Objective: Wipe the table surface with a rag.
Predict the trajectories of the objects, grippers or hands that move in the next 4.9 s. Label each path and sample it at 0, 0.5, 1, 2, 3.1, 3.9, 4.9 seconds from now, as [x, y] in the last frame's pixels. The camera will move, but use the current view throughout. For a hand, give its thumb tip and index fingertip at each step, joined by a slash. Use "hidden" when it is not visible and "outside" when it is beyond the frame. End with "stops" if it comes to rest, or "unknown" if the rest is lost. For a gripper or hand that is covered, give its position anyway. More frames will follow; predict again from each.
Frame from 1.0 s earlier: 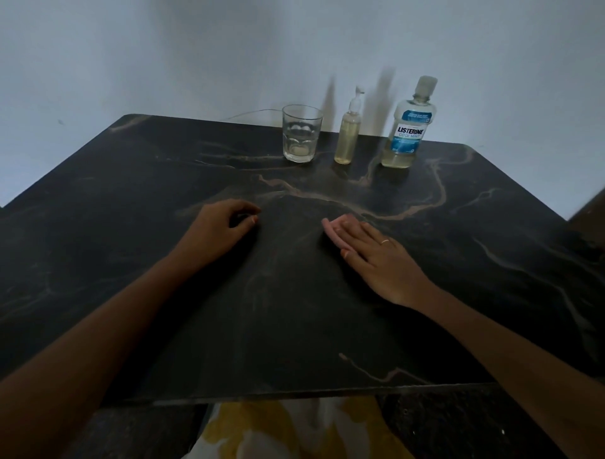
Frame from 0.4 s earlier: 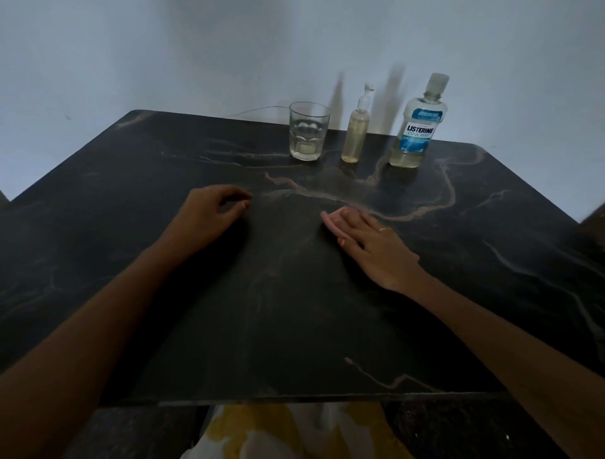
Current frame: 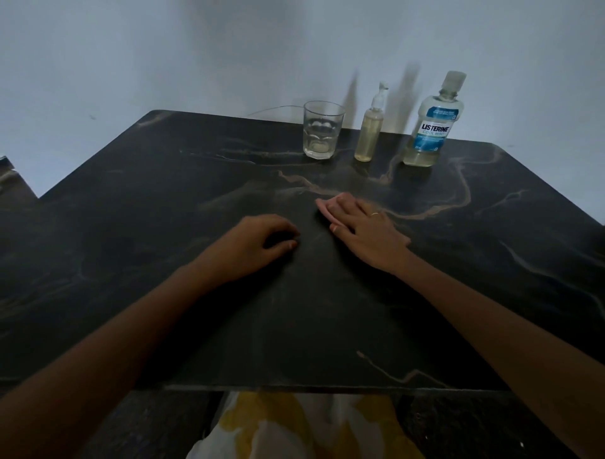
pink folded rag: [332, 208] [318, 196] [204, 225] [228, 217] [321, 255] [301, 213] [272, 143]
left hand: [294, 240]/[302, 229] [308, 287]/[329, 265] [308, 289]/[328, 269] [308, 289]/[328, 269] [306, 246]/[303, 243] [287, 204]/[272, 196] [258, 143]/[255, 137]
right hand: [331, 222]/[327, 196] [317, 206]/[313, 185] [219, 236]/[200, 220] [245, 227]/[229, 217] [316, 246]/[315, 231] [314, 210]/[318, 202] [288, 138]/[288, 130]

